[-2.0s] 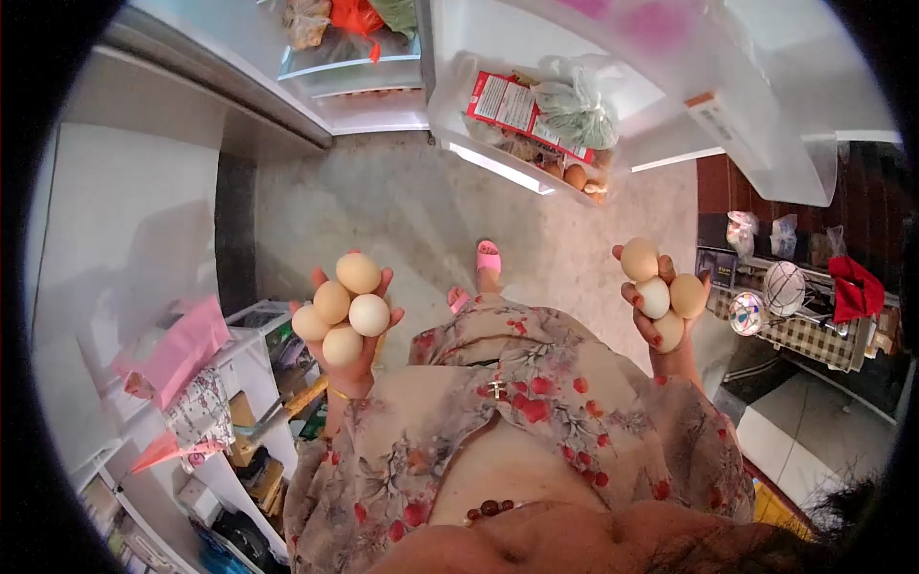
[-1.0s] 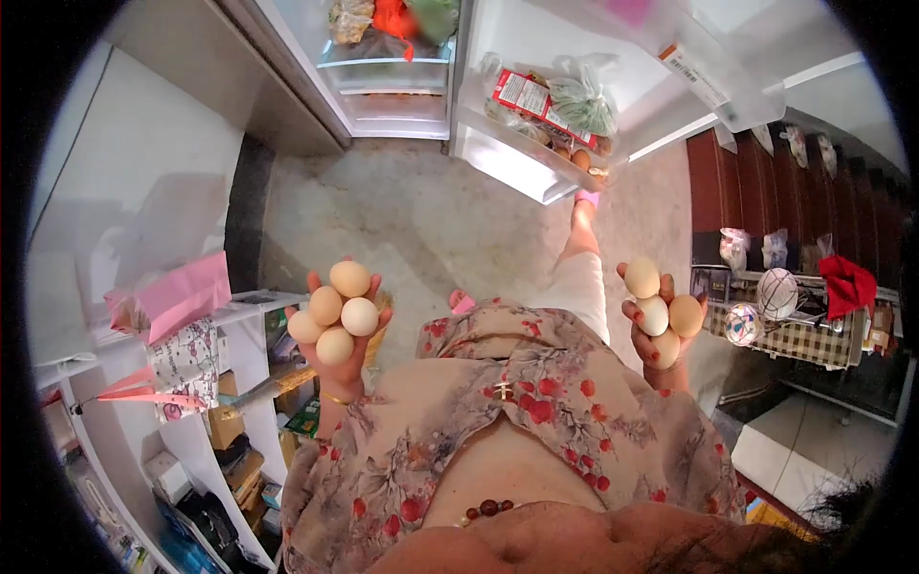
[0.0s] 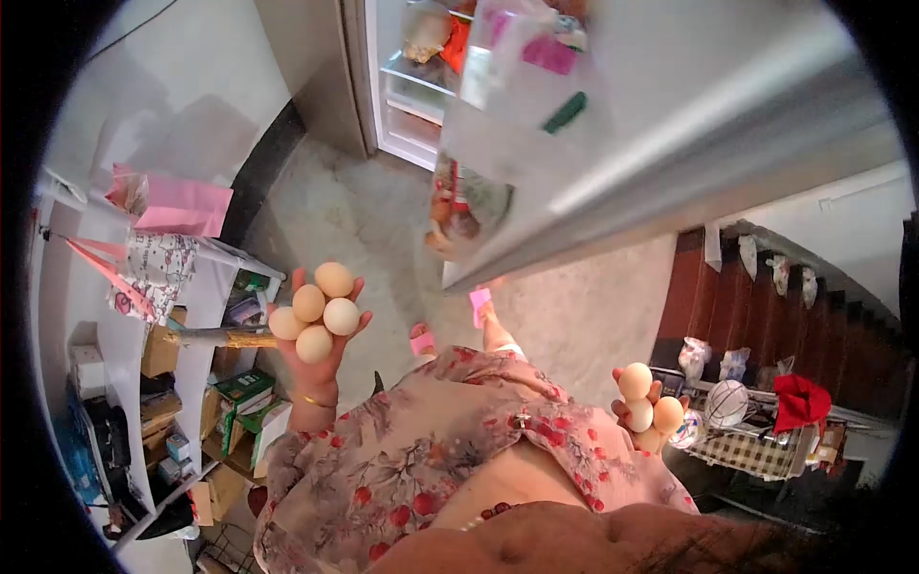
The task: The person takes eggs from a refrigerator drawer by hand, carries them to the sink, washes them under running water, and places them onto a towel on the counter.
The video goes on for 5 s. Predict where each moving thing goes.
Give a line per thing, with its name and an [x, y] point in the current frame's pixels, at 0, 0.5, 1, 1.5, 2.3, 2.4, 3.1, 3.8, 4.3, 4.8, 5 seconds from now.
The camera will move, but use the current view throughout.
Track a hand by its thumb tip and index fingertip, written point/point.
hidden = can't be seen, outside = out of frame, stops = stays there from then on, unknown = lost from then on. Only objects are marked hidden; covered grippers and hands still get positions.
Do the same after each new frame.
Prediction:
bunch of five eggs: [316, 311] [292, 399] [345, 442] [296, 412] [267, 470] [293, 482] [489, 517] outside outside outside outside
bunch of four eggs: [648, 408] [600, 356] [557, 358] [444, 301] [236, 282] [232, 296] [300, 460] outside outside outside outside
refrigerator door: [610, 143] [375, 148] [375, 148] [375, 148] [375, 148] [375, 148] hidden hidden hidden hidden hidden
left hand: [266, 308]/[299, 267] [255, 414]/[262, 372] [309, 457]/[316, 420] [265, 426]/[269, 389] [268, 502]/[244, 477] [300, 516]/[271, 493] [519, 533]/[486, 542] outside outside outside outside
right hand: [697, 401]/[665, 385] [627, 331]/[591, 326] [587, 322]/[545, 332] [467, 255]/[422, 275] [219, 245]/[212, 287] [209, 263]/[208, 306] [263, 458]/[294, 486] outside outside outside outside

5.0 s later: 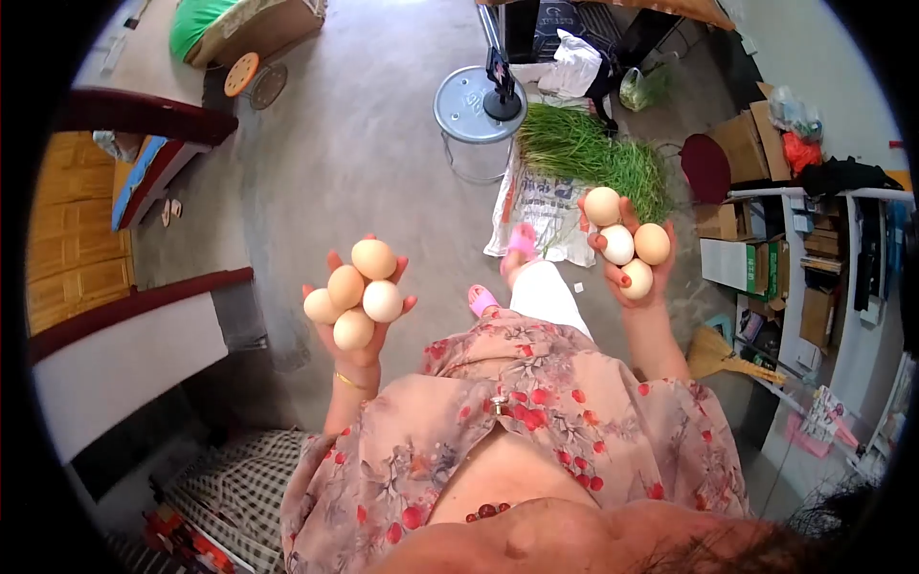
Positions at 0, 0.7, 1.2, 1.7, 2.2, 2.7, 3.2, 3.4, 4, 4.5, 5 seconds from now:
bunch of five eggs: [355, 293] [426, 48] [455, 45] [457, 53] [460, 55] [461, 56] [462, 55] [461, 55] [459, 54] [458, 53] [372, 64]
bunch of four eggs: [626, 243] [554, 77] [535, 79] [527, 87] [533, 84] [539, 87] [531, 88] [530, 89] [537, 83] [549, 94] [519, 94]
left hand: [301, 292]/[332, 249] [394, 41]/[417, 27] [433, 37]/[449, 27] [434, 42]/[451, 33] stops
right hand: [673, 219]/[627, 197] [587, 69]/[551, 55] [564, 78]/[536, 62] [557, 86]/[526, 68] [560, 84]/[537, 65] [561, 85]/[542, 70] [559, 88]/[533, 70] [559, 89]/[531, 71] [564, 83]/[543, 68] [578, 93]/[550, 76] [556, 79]/[513, 70]

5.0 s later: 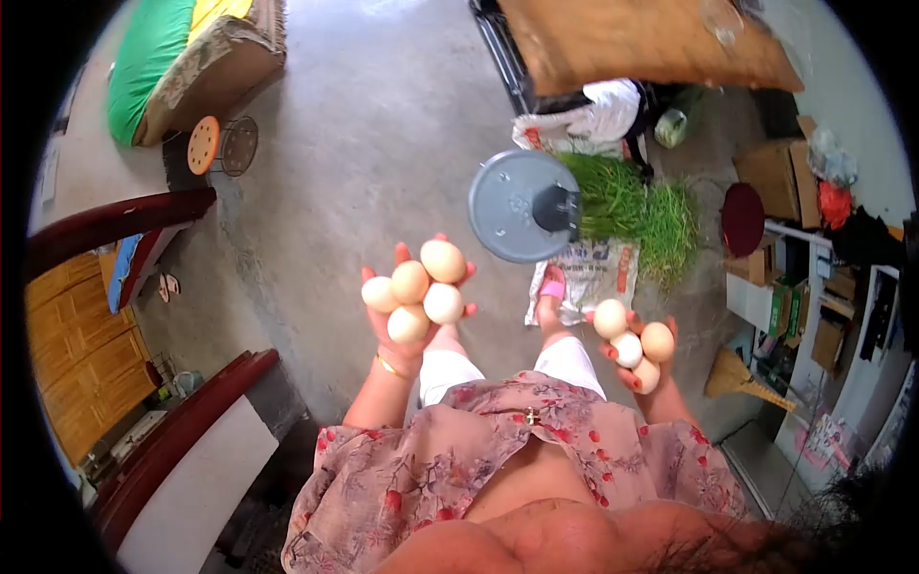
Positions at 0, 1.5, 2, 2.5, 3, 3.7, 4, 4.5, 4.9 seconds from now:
bunch of five eggs: [415, 290] [127, 61] hidden hidden hidden hidden hidden hidden hidden
left hand: [358, 271]/[397, 240] [109, 77]/[125, 55] unknown

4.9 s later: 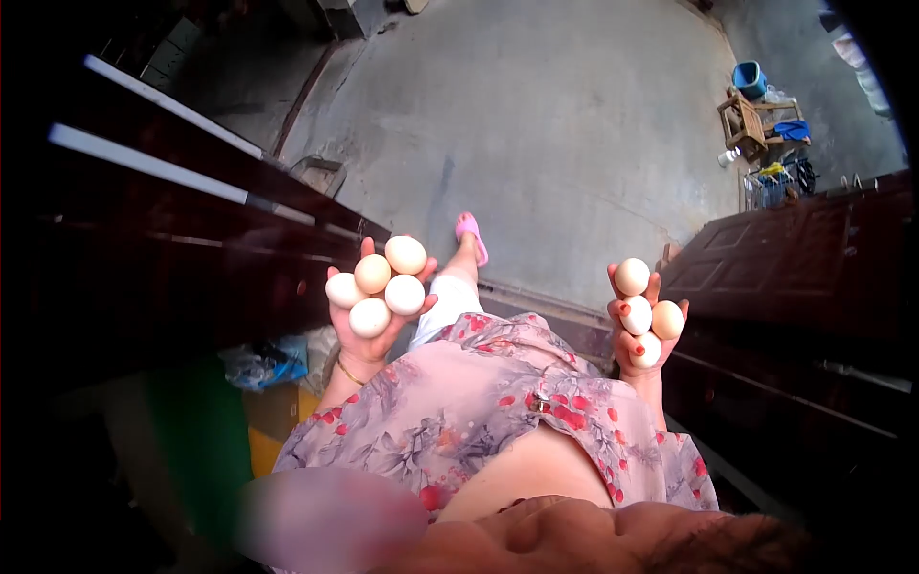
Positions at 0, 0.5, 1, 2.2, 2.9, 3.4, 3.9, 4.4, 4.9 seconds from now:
bunch of five eggs: [378, 284] [331, 53] outside outside outside outside outside outside outside
bunch of four eggs: [646, 313] [664, 64] outside outside outside outside outside outside outside
right hand: [694, 294]/[662, 265] [687, 51]/[657, 32] outside outside outside outside outside outside outside

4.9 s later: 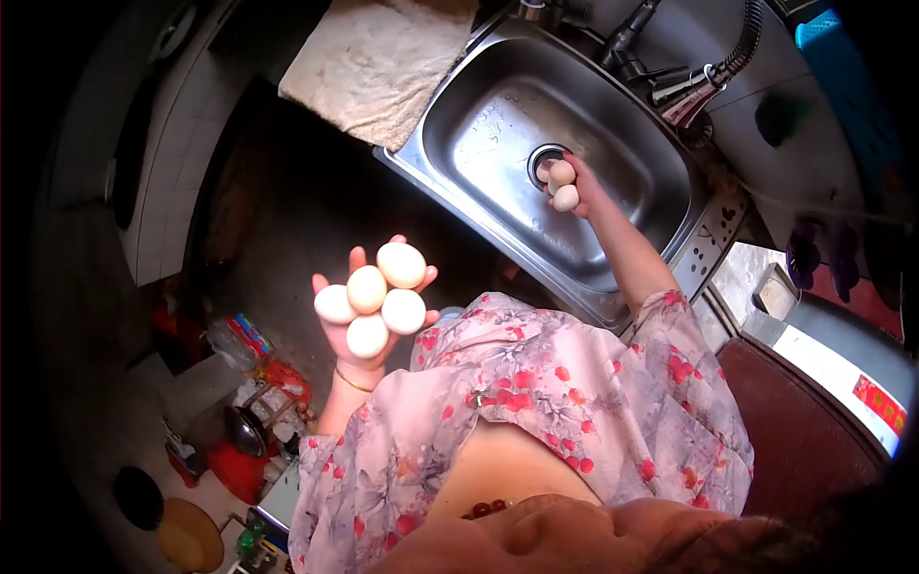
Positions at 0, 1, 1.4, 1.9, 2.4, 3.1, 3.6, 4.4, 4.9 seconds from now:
bunch of five eggs: [373, 298] [471, 115] [500, 115] [524, 128] [526, 141] [525, 165] [531, 171] [537, 181] [539, 186]
bunch of four eggs: [557, 184] [557, 190] [555, 190] [560, 178] [567, 203] stops
left hand: [314, 278]/[354, 246] [442, 58]/[500, 68] [481, 60]/[528, 78] [514, 77]/[551, 107] [515, 101]/[544, 121] [518, 131]/[528, 146] [541, 142]/[531, 144] [553, 170]/[545, 150] [565, 175]/[562, 158]
right hand: [565, 153]/[544, 163] [561, 164]/[571, 167] [554, 169]/[570, 163] [562, 134]/[569, 128] [543, 125]/[537, 128] [536, 152]/[536, 153] [547, 158]/[547, 150] [594, 164]/[599, 150] [645, 91]/[652, 74]

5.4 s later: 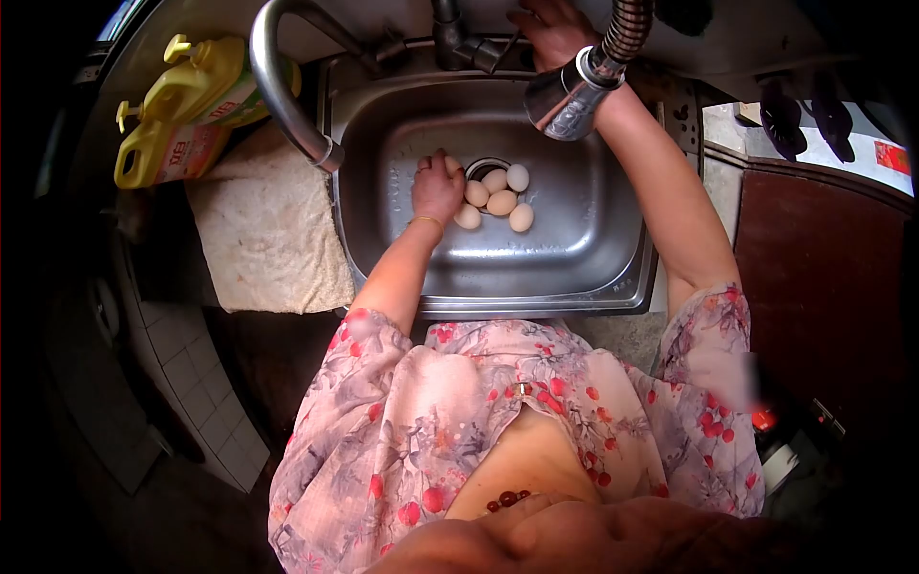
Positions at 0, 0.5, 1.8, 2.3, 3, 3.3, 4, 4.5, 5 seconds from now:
bunch of five eggs: [462, 195] [463, 214] stops
thin faucet lever: [508, 49] [511, 57] [526, 119] stops
left hand: [460, 170]/[443, 151] [446, 166]/[429, 153] [512, 151]/[518, 159] [529, 169]/[527, 175] [521, 165]/[527, 173] [539, 182]/[551, 190] [526, 172]/[540, 183] stops
right hand: [520, 27]/[524, 20] [522, 41]/[528, 24] [526, 179]/[495, 170] [553, 189]/[506, 173] [524, 201]/[513, 183] [579, 194]/[539, 186] [568, 219]/[526, 182] [572, 216]/[522, 184] [581, 217]/[518, 187]

